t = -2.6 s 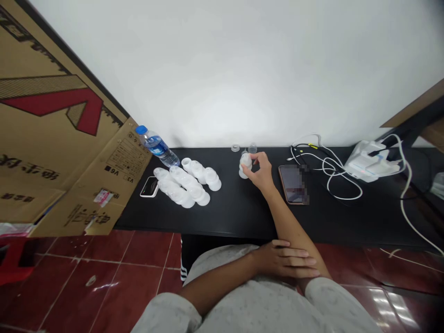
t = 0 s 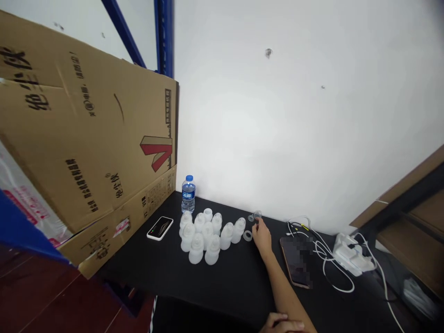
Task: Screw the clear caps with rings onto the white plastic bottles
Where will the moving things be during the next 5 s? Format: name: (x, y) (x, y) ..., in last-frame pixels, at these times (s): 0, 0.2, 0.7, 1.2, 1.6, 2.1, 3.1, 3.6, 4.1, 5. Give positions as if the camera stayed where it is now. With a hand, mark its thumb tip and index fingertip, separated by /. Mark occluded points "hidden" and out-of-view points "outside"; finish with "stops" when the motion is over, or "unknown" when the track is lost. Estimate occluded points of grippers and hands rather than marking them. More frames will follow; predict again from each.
clear plastic screw ring: (248, 236) (248, 236) (248, 236) (254, 228) (256, 233) (256, 232) (257, 233) (260, 237) (269, 232) (257, 239)
small clear cap insert: (250, 218) (250, 218) (262, 224) (267, 230) (269, 228) (265, 228) (268, 231) (273, 235) (280, 230) (267, 239)
right hand: (256, 226)/(254, 219) (254, 223)/(252, 214) (259, 224)/(256, 223) (258, 229)/(258, 228) (260, 232)/(261, 227) (261, 231)/(257, 225) (262, 230)/(254, 225) (261, 231)/(255, 227) (269, 221)/(263, 224) (259, 228)/(256, 233)

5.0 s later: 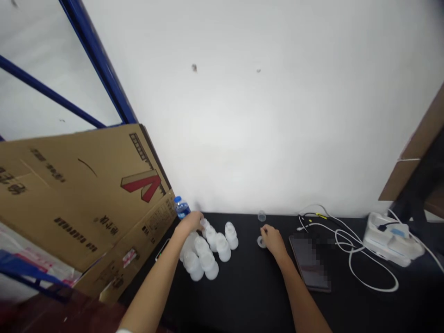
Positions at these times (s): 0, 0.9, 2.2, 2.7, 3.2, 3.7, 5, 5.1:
white plastic bottle: (203, 225) (247, 242) (253, 242) (252, 241) (253, 243) (252, 243) (249, 246) (249, 247)
clear plastic screw ring: (262, 241) (262, 234) (262, 227) (260, 227) stops
small clear cap insert: (262, 240) hidden (263, 226) (261, 225) stops
left hand: (202, 231)/(203, 224) (252, 245)/(251, 234) (254, 246)/(251, 239) (253, 245)/(251, 239) (252, 246)/(250, 236) (252, 245)/(250, 236) (245, 237)/(253, 242) (245, 237)/(252, 241)
right hand: (263, 229)/(261, 234) (259, 239)/(257, 235) (262, 221)/(261, 223) (262, 222)/(259, 223) (261, 222)/(264, 230) (260, 224)/(260, 227) stops

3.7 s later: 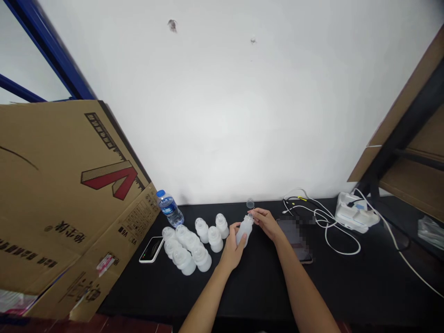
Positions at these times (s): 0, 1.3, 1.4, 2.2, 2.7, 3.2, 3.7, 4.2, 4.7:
left hand: (244, 233)/(241, 224) (237, 226)/(244, 229) (237, 225)/(243, 228) (236, 225)/(241, 227) (237, 225)/(242, 227) (238, 227)/(243, 230) (239, 227)/(242, 221) (242, 230)/(242, 221) (245, 232)/(239, 223)

